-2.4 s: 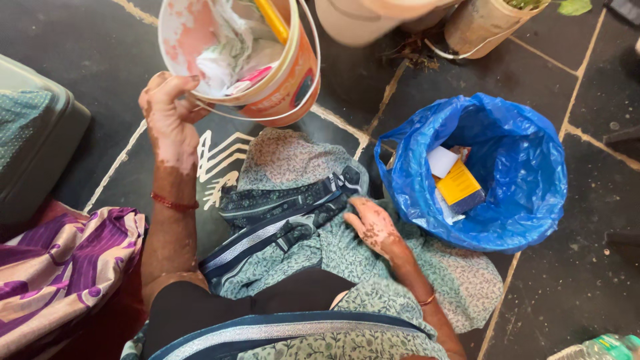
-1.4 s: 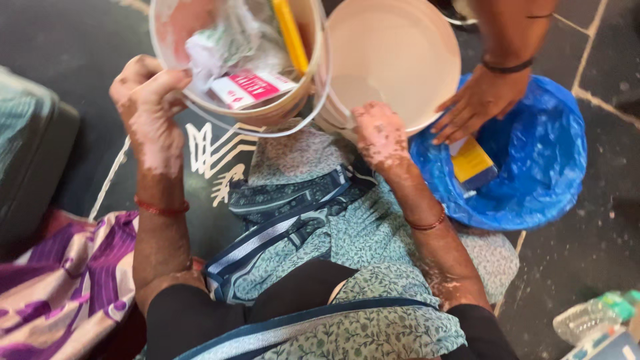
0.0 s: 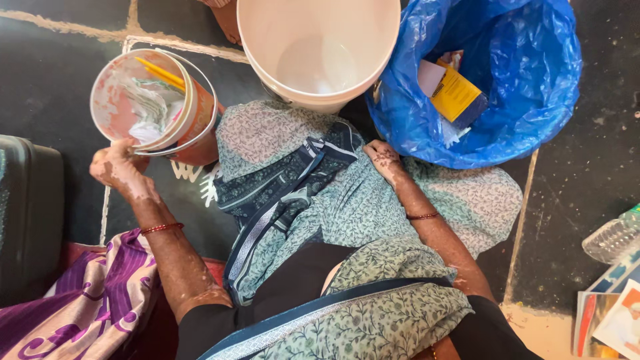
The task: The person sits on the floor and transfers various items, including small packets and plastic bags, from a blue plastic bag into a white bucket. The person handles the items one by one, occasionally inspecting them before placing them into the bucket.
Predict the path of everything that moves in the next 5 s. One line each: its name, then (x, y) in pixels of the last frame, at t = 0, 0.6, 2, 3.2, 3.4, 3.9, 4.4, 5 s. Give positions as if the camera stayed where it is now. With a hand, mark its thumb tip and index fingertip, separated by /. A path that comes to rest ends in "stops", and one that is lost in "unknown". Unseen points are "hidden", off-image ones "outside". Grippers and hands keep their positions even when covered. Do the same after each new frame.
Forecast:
orange paint bucket: (155, 108) (170, 86) (323, 16) (295, 6) (207, 66) (201, 108) (95, 149) (158, 292)
crumpled clear plastic bag: (148, 102) (167, 55) hidden hidden hidden (320, 44) stops
red and white Mercury packet: hidden (182, 118) hidden (350, 41) stops
folded yellow packet: (162, 73) (228, 81) (313, 92) stops
left hand: (127, 140)/(120, 153) (114, 105)/(93, 100) unknown
right hand: (364, 148)/(367, 148) (228, 186)/(206, 149) outside outside (329, 78)/(332, 50) (279, 174)/(260, 170) (207, 190)/(175, 185) (378, 136)/(376, 120)

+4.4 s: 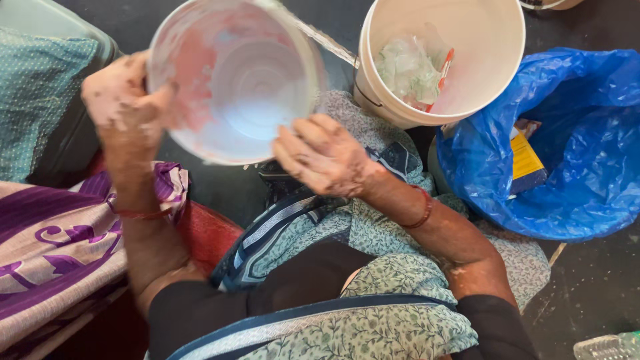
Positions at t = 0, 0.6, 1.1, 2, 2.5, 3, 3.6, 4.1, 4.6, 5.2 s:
orange paint bucket: (236, 82) (151, 243) (139, 234) (156, 157) (107, 251) (139, 231) stops
white bucket: (440, 55) (440, 55) (440, 55) (440, 55) (440, 55) (440, 55) (462, 86) (428, 88) (421, 87) (418, 85)
small white cup with yellow inside: (506, 141) (506, 141) (506, 141) (550, 120) (574, 108) (397, 118) stops
yellow and navy packet: (526, 164) (526, 164) (526, 164) (526, 164) (526, 164) (505, 168) (493, 170) (488, 168) (624, 167) (388, 75)
small shiny wrapper: hidden hidden hidden hidden hidden hidden hidden hidden (513, 152) (499, 165)
left hand: (165, 80)/(152, 60) (121, 215)/(117, 204) (128, 175)/(123, 169) (102, 127)/(101, 130) (69, 206)/(59, 207) (346, 52)/(332, 23) (365, 78)/(380, 40) (378, 27)/(373, 32) (361, 19)/(357, 24) (365, 23)/(361, 28)
right hand: (290, 158)/(275, 141) (441, 173)/(451, 158) (474, 221)/(486, 211) (478, 149)/(489, 136) (575, 134)/(583, 128) (487, 110)/(492, 107) (507, 182)/(518, 176) (514, 180)/(518, 173) (619, 199)/(628, 192) (554, 100)/(554, 97)

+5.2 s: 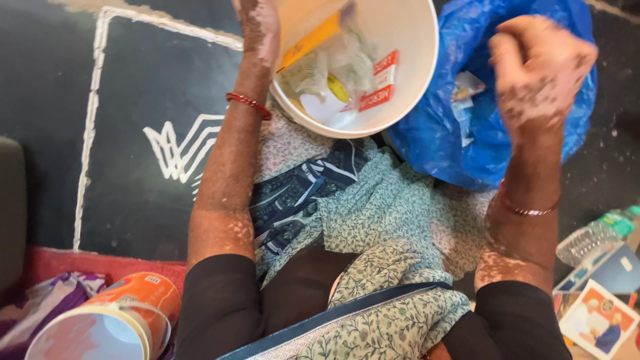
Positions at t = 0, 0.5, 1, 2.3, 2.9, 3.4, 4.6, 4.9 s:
white bucket: (352, 60) (371, 55) (361, 59) (381, 70) (420, 58) (395, 66) (381, 56) (377, 53)
small shiny wrapper: (458, 104) (453, 107) hidden (350, 97) (350, 97) (350, 97) hidden hidden
translucent plastic sheet: hidden hidden hidden hidden hidden (446, 118) (358, 80) (358, 80)
right hand: (501, 45)/(500, 41) (464, 105)/(463, 87) (480, 88)/(498, 94) (445, 121)/(456, 124) (415, 145)/(420, 142) (452, 127)/(453, 119) (504, 64)/(505, 59) (466, 97)/(473, 87)

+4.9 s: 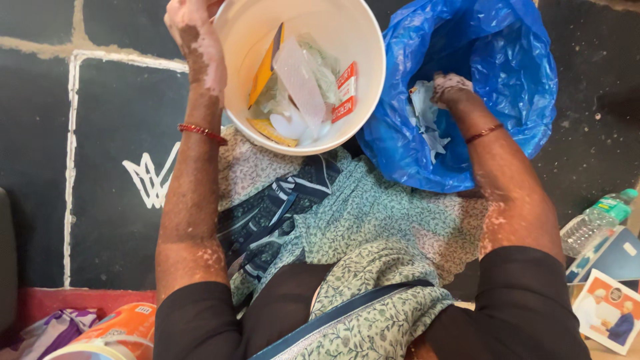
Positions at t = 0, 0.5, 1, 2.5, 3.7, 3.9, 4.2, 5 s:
white bucket: (299, 68) (295, 66) (301, 59) (321, 58) (298, 59) (301, 61) (305, 57) (323, 36)
white wrapper with orange edge: (422, 100) (413, 102) (460, 86) (295, 55) stops
torn white paper: hidden hidden hidden hidden hidden (417, 90) (483, 62) (344, 9)
right hand: (430, 89)/(436, 78) (423, 91)/(422, 89) (481, 80)/(486, 78) (455, 64)/(457, 71) (400, 129)/(397, 120) (426, 96)/(425, 89) (493, 67)/(481, 62) (324, 16)/outside

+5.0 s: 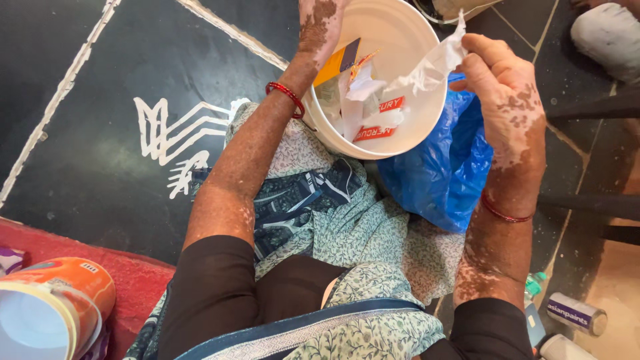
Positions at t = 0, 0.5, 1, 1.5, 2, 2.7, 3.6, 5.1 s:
white bucket: (375, 76) (380, 73) (375, 76) (368, 81) (361, 81) (365, 75) stops
torn white paper: (432, 62) (371, 103) stops
small white paper scrap: hidden hidden hidden hidden (485, 131) (354, 130) stops
right hand: (468, 56)/(462, 37) (493, 66)/(488, 50) (413, 172)/(414, 176) (389, 178)/(390, 181) (496, 141)/(490, 142) (435, 100)/(431, 96) (390, 171)/(389, 170) (480, 91)/(480, 88)

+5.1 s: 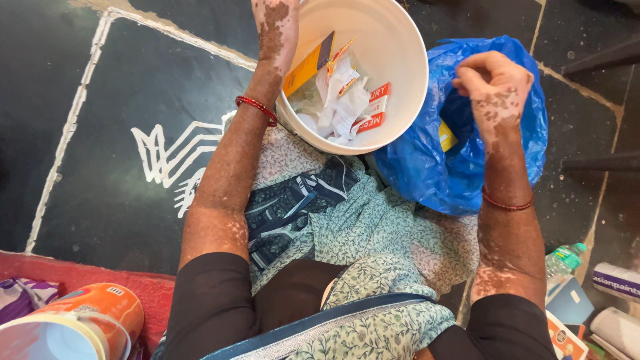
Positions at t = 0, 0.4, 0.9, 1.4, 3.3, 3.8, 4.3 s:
white bucket: (350, 72) (352, 72) (350, 76) (354, 80) (355, 70) (346, 86) (335, 84)
left hand: outside/(290, 4) outside outside/(303, 2) outside (308, 1)/(300, 9) outside/(282, 7) outside
right hand: (460, 72)/(460, 69) (417, 145)/(417, 145) (409, 158)/(408, 158) (409, 157)/(408, 156) (442, 60)/(446, 50) (392, 165)/(397, 165) (385, 165)/(388, 165)

